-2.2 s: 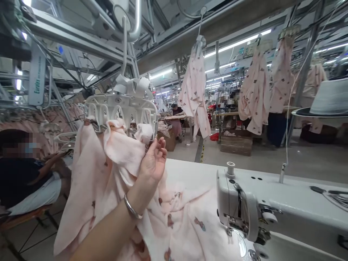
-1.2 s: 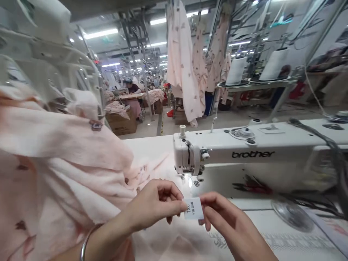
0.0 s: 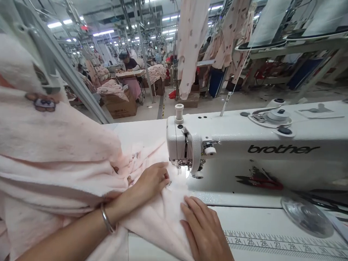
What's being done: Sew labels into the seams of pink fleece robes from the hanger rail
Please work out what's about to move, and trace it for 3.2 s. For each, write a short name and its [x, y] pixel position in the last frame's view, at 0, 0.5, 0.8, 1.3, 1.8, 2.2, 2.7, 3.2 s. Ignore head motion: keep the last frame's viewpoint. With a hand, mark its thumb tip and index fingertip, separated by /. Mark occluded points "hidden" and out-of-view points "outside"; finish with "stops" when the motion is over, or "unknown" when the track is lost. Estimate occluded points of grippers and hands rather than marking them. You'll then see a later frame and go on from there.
small white size label: [169, 182] [180, 184] [180, 184] [179, 184] [179, 184] [179, 183] hidden hidden
pink fleece robe: [98, 185] [104, 182] [107, 181] [108, 180] [107, 181] [105, 182] [106, 181] [104, 174]
left hand: [170, 178]/[169, 182] [180, 181]/[177, 184] [180, 181]/[176, 184] [179, 182]/[176, 184] [179, 181]/[176, 185] [173, 206]/[182, 189] [172, 207]/[182, 190] [168, 192]/[178, 179]
right hand: [189, 219]/[181, 206] [191, 204]/[189, 189] stops

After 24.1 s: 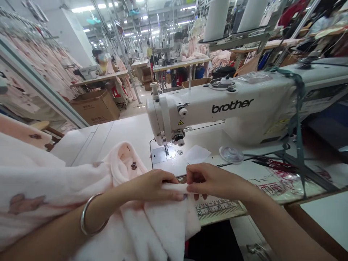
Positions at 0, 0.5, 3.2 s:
pink fleece robe: [114, 207] [114, 209] [103, 188]
left hand: [184, 199]/[180, 192] [180, 187]/[179, 190] [163, 150]/[160, 151]
right hand: [189, 189]/[192, 188] [189, 189]/[187, 183] [174, 149]/[174, 146]

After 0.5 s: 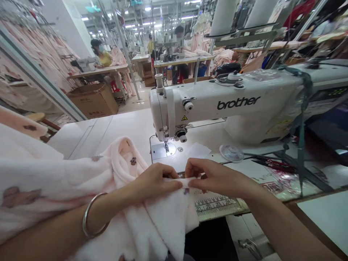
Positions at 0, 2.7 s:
pink fleece robe: [114, 203] [102, 182]
left hand: [182, 183]/[180, 187] [164, 146]/[161, 147]
right hand: [190, 185]/[189, 180] [175, 145]/[175, 142]

